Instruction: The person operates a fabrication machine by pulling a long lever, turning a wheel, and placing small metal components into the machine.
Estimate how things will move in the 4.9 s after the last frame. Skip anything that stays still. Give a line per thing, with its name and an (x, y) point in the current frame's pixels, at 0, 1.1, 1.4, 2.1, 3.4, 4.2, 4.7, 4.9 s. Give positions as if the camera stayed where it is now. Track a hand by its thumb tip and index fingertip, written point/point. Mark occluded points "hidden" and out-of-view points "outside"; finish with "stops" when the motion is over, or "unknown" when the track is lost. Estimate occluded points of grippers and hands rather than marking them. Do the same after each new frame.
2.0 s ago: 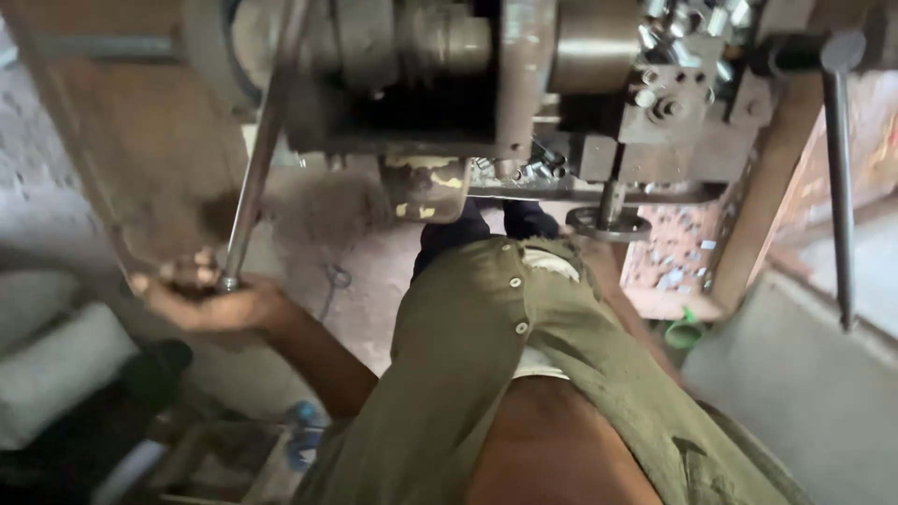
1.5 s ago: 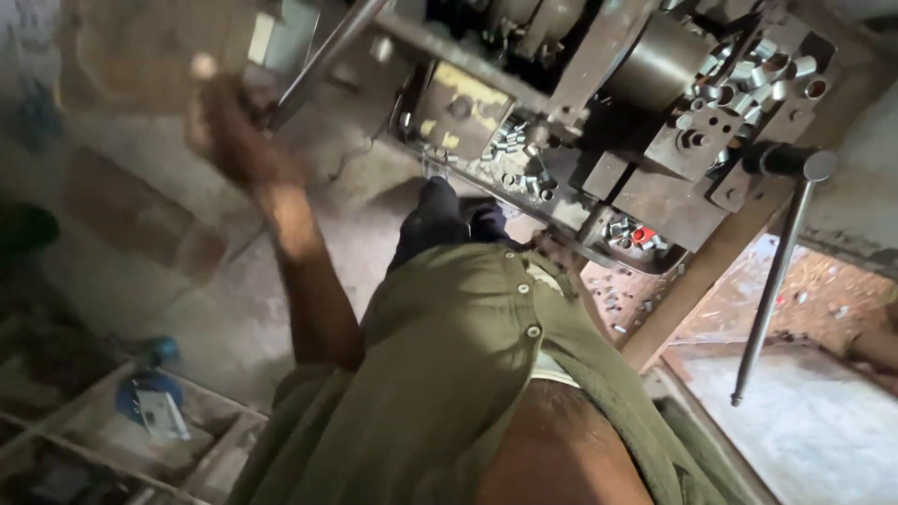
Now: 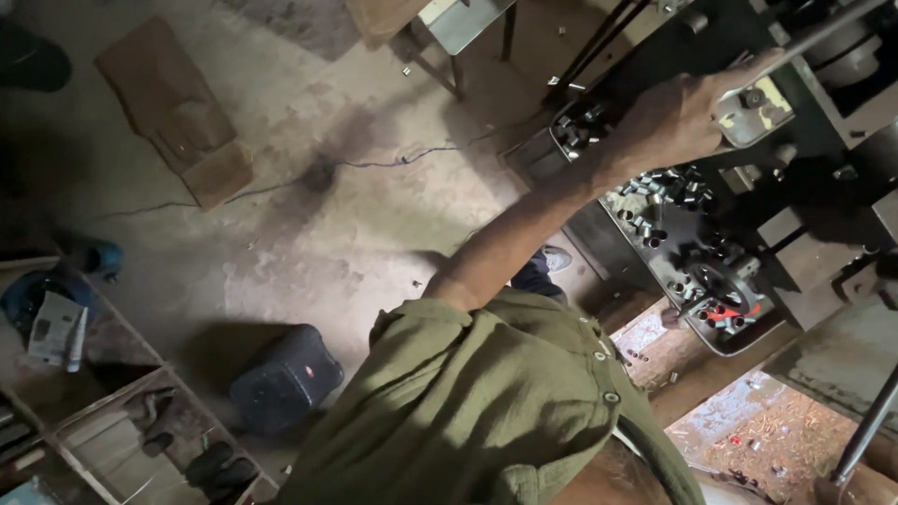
long steel lever with flared tip: (831, 28) outside (187, 17) hidden outside outside outside (613, 15)
steel lever with round hub: (881, 407) (788, 287) (613, 109) hidden (767, 237) (818, 377) stops
left hand: (725, 113)/(780, 45) (536, 68)/(575, 6) (225, 137)/(189, 92) outside (480, 254)/(474, 266) (596, 240)/(596, 234) (621, 124)/(616, 58) (609, 87)/(594, 51)
right hand: (652, 336)/(677, 337) (736, 331)/(729, 356) (616, 181)/(624, 184) (398, 200)/(414, 197) (701, 299)/(755, 296) (727, 251)/(805, 208) (727, 271)/(841, 225) (763, 270)/(852, 225)

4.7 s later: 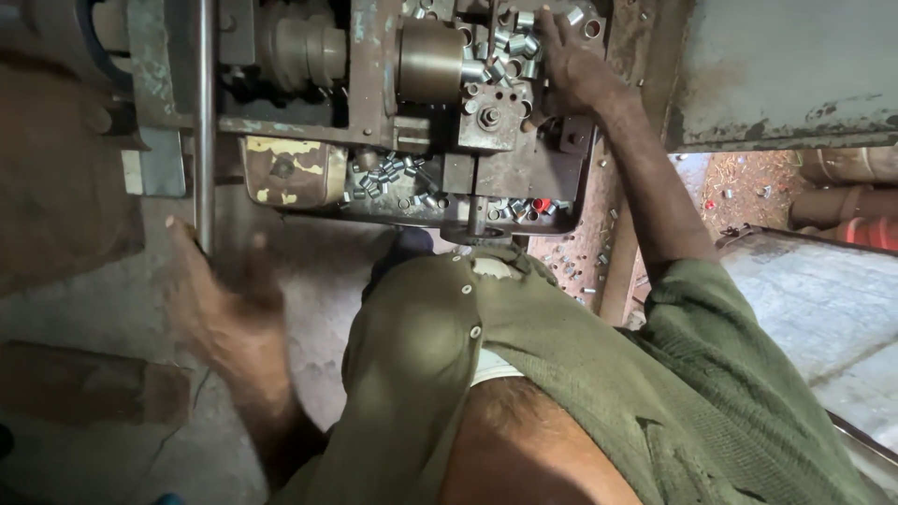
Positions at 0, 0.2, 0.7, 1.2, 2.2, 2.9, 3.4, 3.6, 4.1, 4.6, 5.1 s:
long steel lever with flared tip: (206, 105) (212, 110) (210, 113) (204, 99) (204, 87) (212, 94) (212, 98) (213, 99) (216, 99) (220, 97) (223, 91)
left hand: (256, 242)/(187, 214) (227, 216)/(193, 201) (227, 225)/(188, 203) (221, 221)/(189, 203) (223, 222)/(191, 207) (229, 218)/(195, 205) (231, 222)/(195, 209) (233, 223)/(197, 209) (238, 227)/(201, 210) (239, 229)/(205, 212) (240, 231)/(213, 210)
right hand: (537, 124)/(555, 6) (555, 95)/outside (538, 85)/(550, 7) (545, 77)/(544, 32) (494, 59)/(499, 30) (508, 50)/(508, 35) (511, 54)/(511, 44) (511, 44)/(509, 44) (504, 57)/(493, 52) (525, 38)/(513, 33) (520, 52)/(511, 51)

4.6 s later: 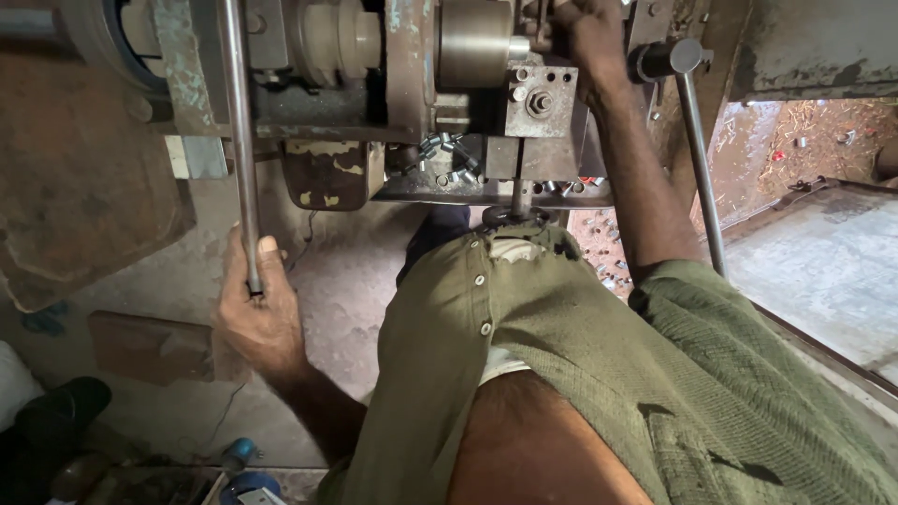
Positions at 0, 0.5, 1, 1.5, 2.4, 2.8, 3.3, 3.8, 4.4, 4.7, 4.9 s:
long steel lever with flared tip: (240, 115) (241, 111) (242, 116) (243, 101) (186, 84) (187, 87) (181, 89) (187, 87) stops
left hand: (268, 242)/(237, 225) (269, 244)/(243, 225) (268, 256)/(243, 238) (285, 260)/(251, 249) (241, 235)/(226, 243) (243, 235)/(217, 235) (240, 237)/(216, 235) (241, 236)/(220, 238) (239, 233)/(216, 235) stops
right hand: (557, 9)/(544, 4) (552, 24)/(542, 22) (562, 29)/(556, 13) (648, 103)/(646, 91) (566, 78)/(582, 77) (573, 101)/(589, 72) (587, 108)/(579, 91) (571, 98)/(573, 100) (596, 109)/(596, 88) (584, 102)/(587, 88) (598, 62)/(596, 46)

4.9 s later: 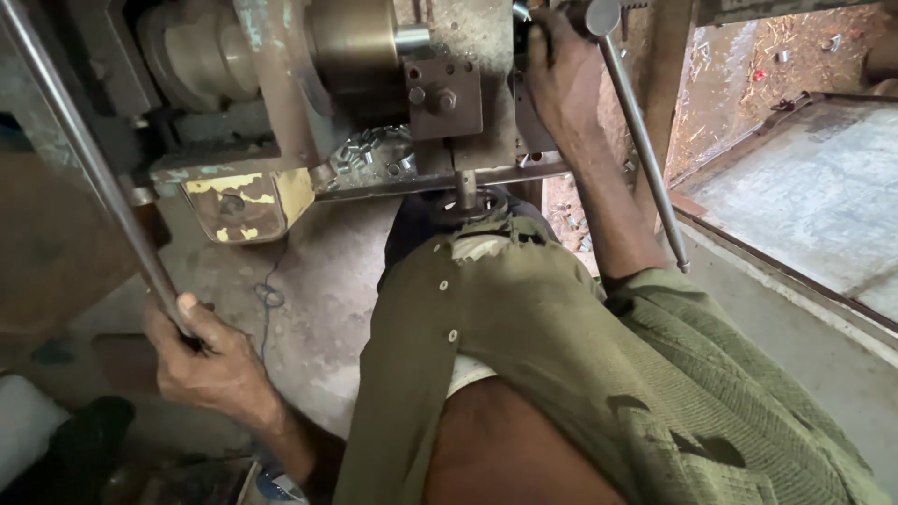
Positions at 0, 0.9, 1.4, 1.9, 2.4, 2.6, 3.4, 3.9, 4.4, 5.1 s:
long steel lever with flared tip: (91, 163) (81, 163) (87, 166) (97, 164) (110, 169) (111, 171) (103, 181) (117, 196) (143, 202) (155, 214)
left hand: (184, 301)/(163, 301) (185, 301)/(161, 302) (189, 302)/(161, 302) (188, 296)/(166, 299) (193, 295)/(163, 294) (196, 300)/(163, 294) (187, 298)/(164, 296) (192, 299)/(173, 297) (207, 296)/(191, 297) (222, 296)/(216, 305)
right hand: (536, 35)/(533, 16) (497, 55)/(521, 9) (510, 35)/(532, 3) (530, 1)/outside outside outside (503, 58)/(528, 21) (622, 65)/(633, 47) (672, 56)/(654, 29) (606, 13)/outside

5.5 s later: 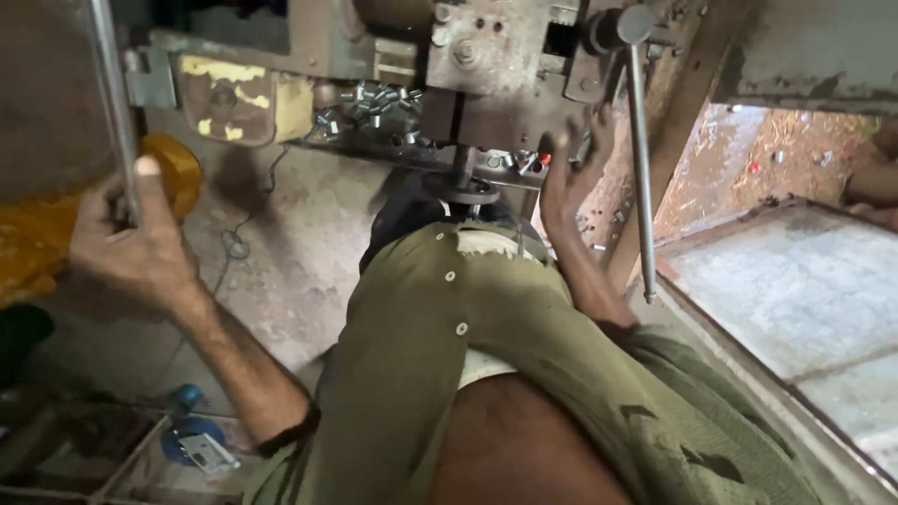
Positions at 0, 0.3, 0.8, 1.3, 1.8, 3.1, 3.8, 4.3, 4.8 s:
long steel lever with flared tip: (112, 77) (96, 73) (55, 34) (41, 7) (28, 10) outside outside outside outside
metal handwheel: (460, 188) (460, 188) (460, 188) (460, 188) (460, 188) (406, 169) (438, 209) (452, 215) (448, 214)
left hand: (148, 175)/(137, 177) (121, 156)/(115, 161) (137, 221)/(109, 191) (81, 210)/(67, 152) (70, 203)/(51, 149) outside outside outside outside
right hand: (562, 136)/(587, 116) (464, 189)/(449, 176) (380, 95)/(365, 48) (369, 31)/(384, 31) (359, 70)/(358, 60) (410, 182)/(414, 183) (389, 211)/(397, 213) (409, 230)/(415, 220) (407, 225)/(425, 204)

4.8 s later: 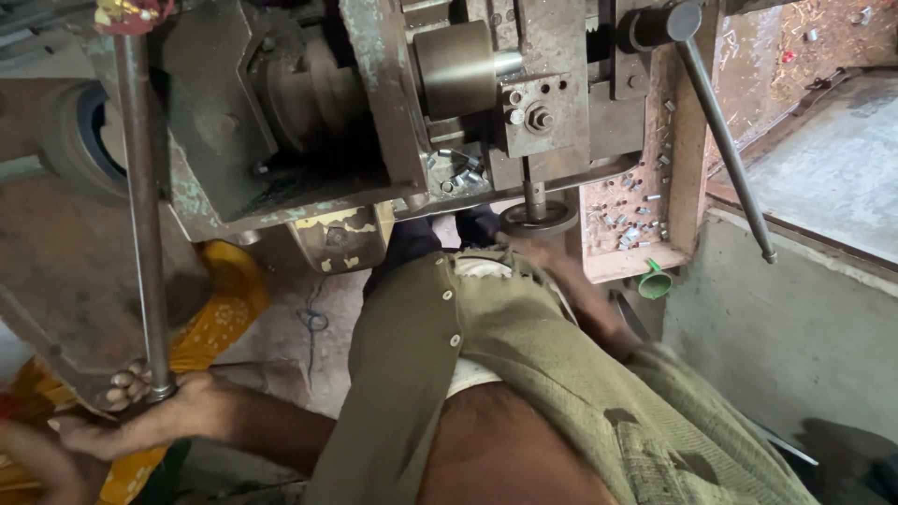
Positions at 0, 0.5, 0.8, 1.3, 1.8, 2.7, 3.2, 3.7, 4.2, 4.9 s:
left hand: (56, 428)/(104, 408) (50, 434)/(56, 404) (59, 440)/(44, 409) (46, 434)/(57, 400) (50, 432)/(80, 405) (45, 430)/(62, 402) (48, 429)/(68, 398) (170, 380)/(110, 429) (47, 446)/(26, 411) (40, 436)/(45, 401)
right hand: (494, 239)/(503, 212) (533, 247)/(531, 261) (559, 225)/(549, 212) (534, 231)/(523, 246) (587, 215)/(551, 241) (591, 204)/(562, 238) (536, 219)/(531, 218) (541, 232)/(537, 224) (541, 225)/(535, 219) (586, 207)/(562, 243)

